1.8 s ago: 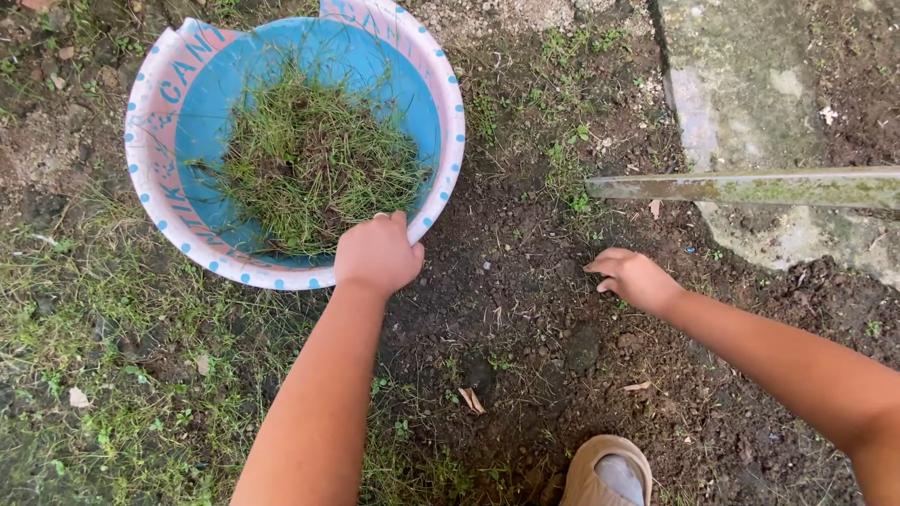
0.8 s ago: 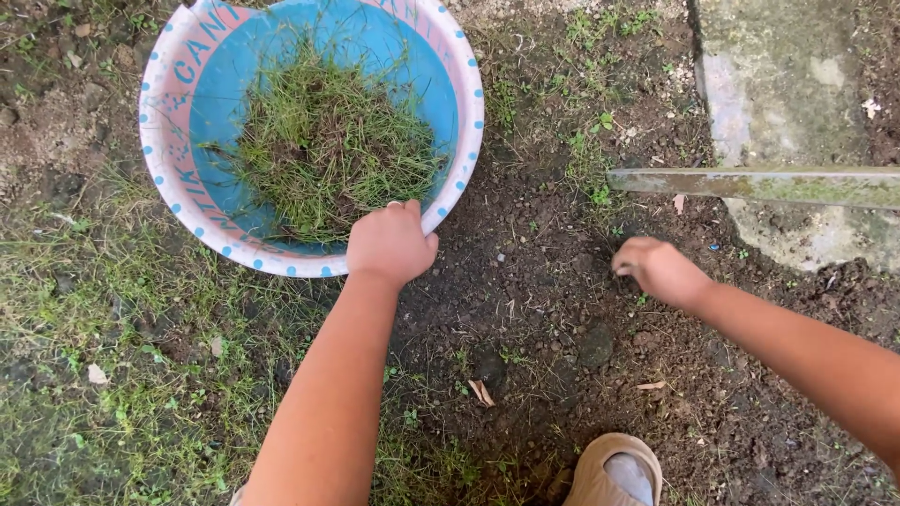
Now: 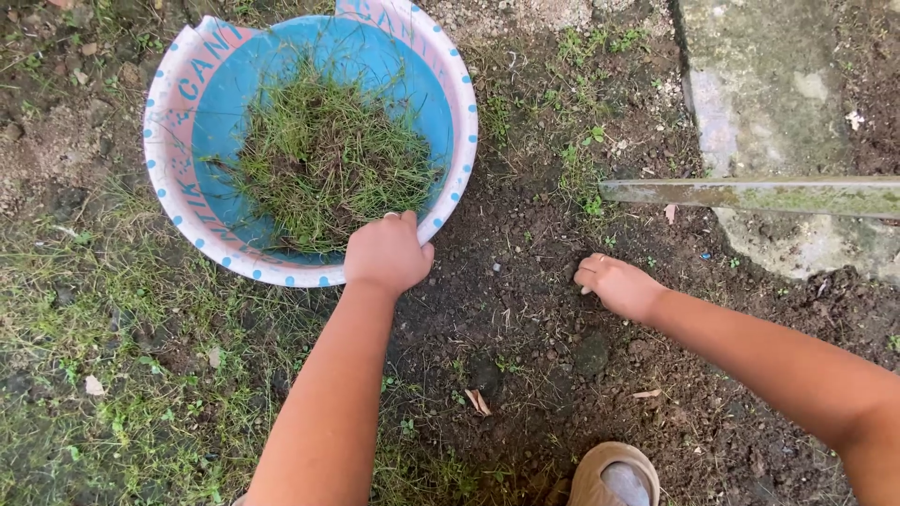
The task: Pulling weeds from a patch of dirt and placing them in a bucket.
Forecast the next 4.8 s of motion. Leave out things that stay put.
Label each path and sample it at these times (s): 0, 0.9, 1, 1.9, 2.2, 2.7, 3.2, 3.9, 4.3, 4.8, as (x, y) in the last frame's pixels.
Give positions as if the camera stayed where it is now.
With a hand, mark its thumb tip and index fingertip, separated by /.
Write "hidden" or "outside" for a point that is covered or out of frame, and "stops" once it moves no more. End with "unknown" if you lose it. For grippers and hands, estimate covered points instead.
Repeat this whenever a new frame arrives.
right hand: (595, 289)/(587, 285) (557, 279)/(548, 277) (558, 279)/(548, 276) (481, 180)/(472, 166) (587, 170)/(585, 164) (572, 198)/(575, 184) (570, 190)/(582, 190) (578, 192)/(584, 188) (563, 210)/(591, 213) (587, 241)/(573, 238)

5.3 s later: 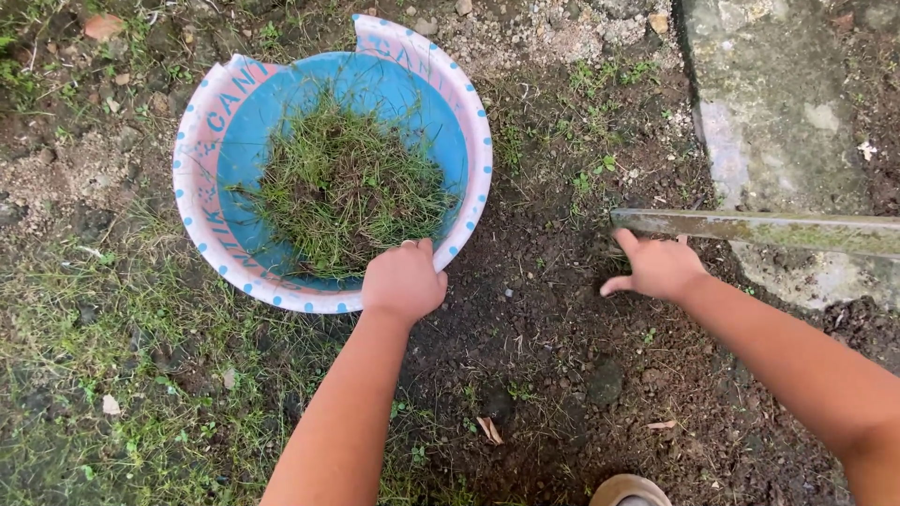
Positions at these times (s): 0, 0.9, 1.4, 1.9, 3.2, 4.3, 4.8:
blue and pink plastic basin: (332, 164) (334, 168) (329, 170) (365, 159) (291, 140) (280, 147) (278, 144)
clump of weeds with soil: (623, 249) (523, 177) (386, 185) (395, 183) hidden hidden hidden
left hand: (438, 275)/(420, 258) (443, 271)/(423, 255) (385, 278)/(368, 258) (438, 284)/(435, 281) (399, 234)/(384, 228) (391, 241)/(375, 236) (392, 244)/(371, 236)
right hand: (598, 281)/(628, 239) (546, 166)/(570, 185) (437, 194)/(445, 147) (656, 190)/(679, 157) (533, 194)/(528, 199) (489, 132)/(491, 132) (472, 152)/(468, 146)

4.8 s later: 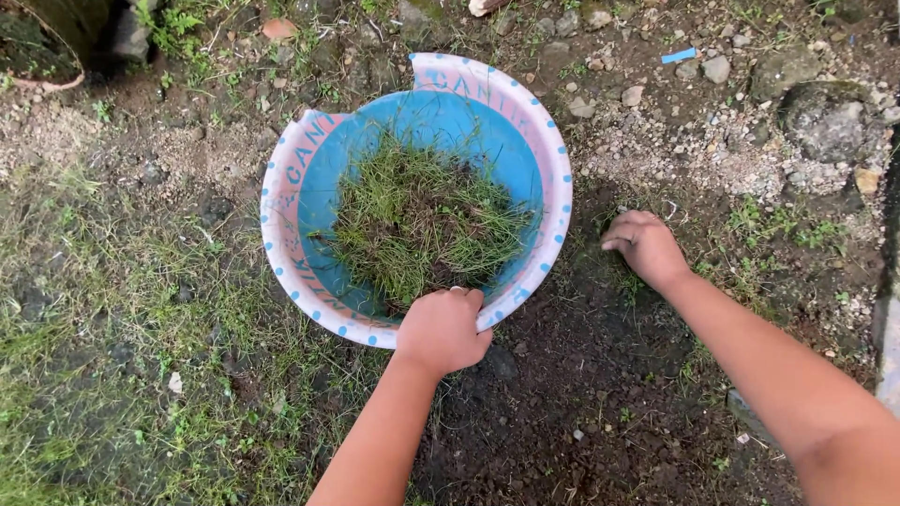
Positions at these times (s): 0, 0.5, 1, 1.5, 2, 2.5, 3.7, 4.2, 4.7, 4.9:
small bunch of weeds: hidden (637, 188) (605, 187) (574, 186) (570, 175) (597, 158) hidden hidden hidden hidden
left hand: (485, 332)/(468, 315) (483, 331)/(467, 314) (479, 330)/(463, 314) (473, 329)/(458, 313) (469, 325)/(455, 310) (465, 324)/(453, 310) (474, 322)/(458, 308) (486, 323)/(467, 304) (491, 320)/(472, 297) (491, 316)/(473, 296)
right hand: (604, 247)/(601, 238) (631, 195)/(635, 186) (617, 185)/(622, 182) (565, 198)/(567, 178) (575, 176)/(568, 175) (598, 141)/(601, 143) (584, 218)/(582, 214) (600, 260)/(598, 261) (573, 259)/(565, 240) (556, 270)/(554, 245)

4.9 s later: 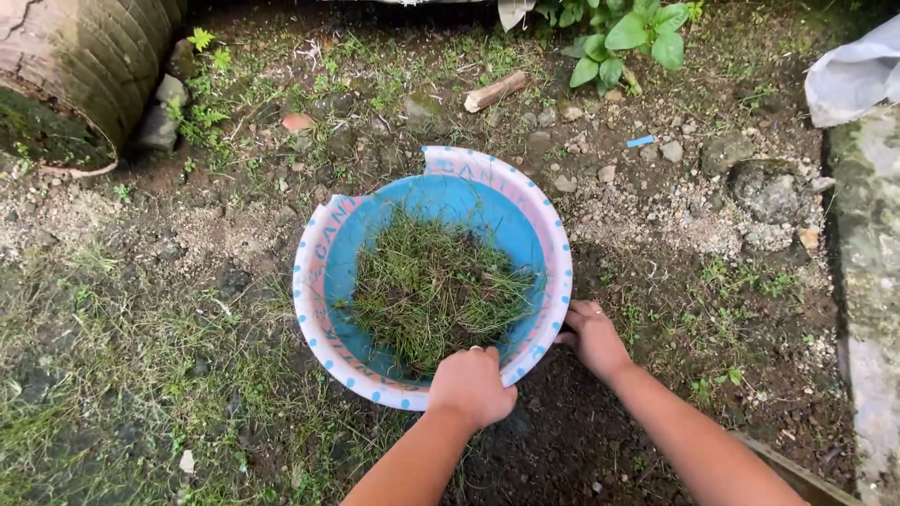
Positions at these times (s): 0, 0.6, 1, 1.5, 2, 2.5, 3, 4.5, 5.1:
right hand: (559, 339)/(555, 315) (581, 327)/(565, 316) (574, 333)/(567, 324) (579, 335)/(572, 327) (590, 340)/(580, 323) (566, 337)/(563, 328) (596, 296)/(593, 294) (576, 351)/(571, 350) (542, 353)/(533, 338)

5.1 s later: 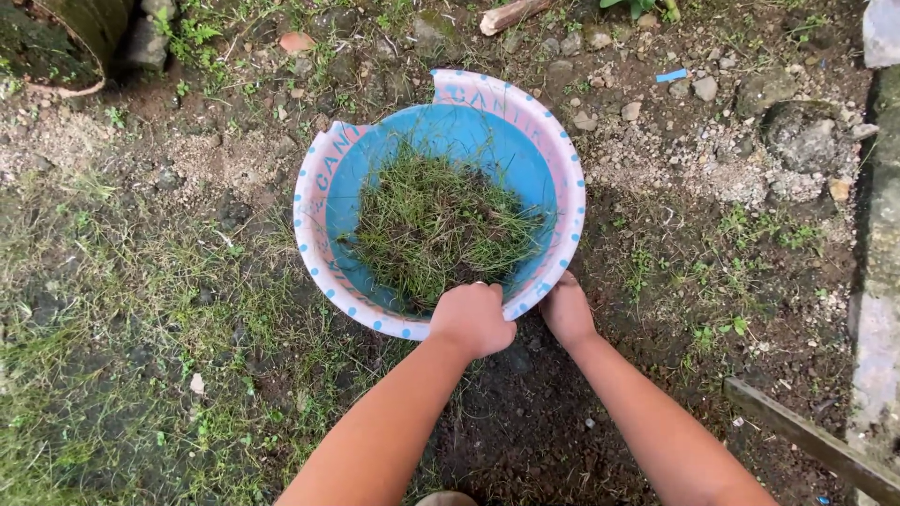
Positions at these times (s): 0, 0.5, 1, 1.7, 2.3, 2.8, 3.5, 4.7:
right hand: (541, 291)/(533, 277) (535, 295)/(530, 286) (623, 235)/(626, 234) (607, 280)/(611, 267) (598, 260)/(598, 262) (586, 246)/(590, 233) (600, 226)/(598, 224) (636, 281)/(644, 276)

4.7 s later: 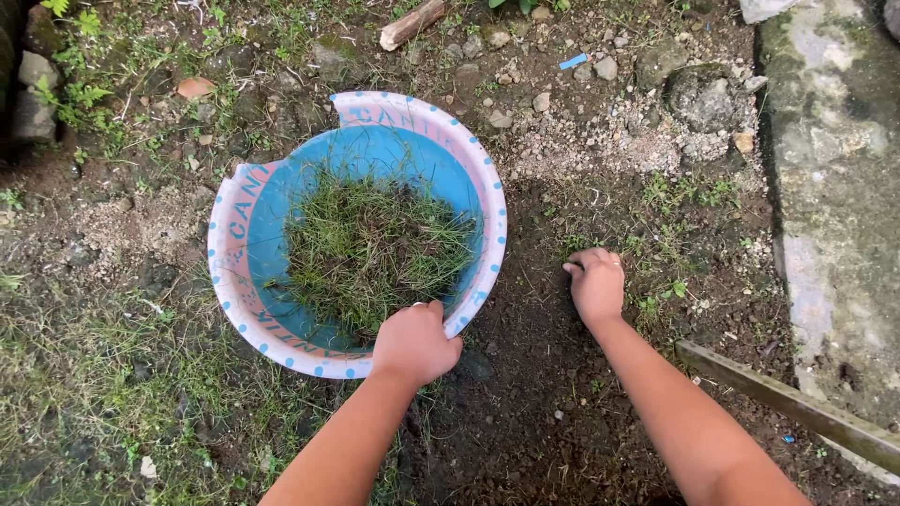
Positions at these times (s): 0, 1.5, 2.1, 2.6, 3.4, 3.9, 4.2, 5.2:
right hand: (565, 266)/(572, 260) (558, 257)/(554, 234) (564, 249)/(563, 238) (576, 251)/(572, 239) (573, 247)/(571, 238) (580, 247)/(577, 232) (578, 242)/(577, 233) (572, 244)/(573, 237)

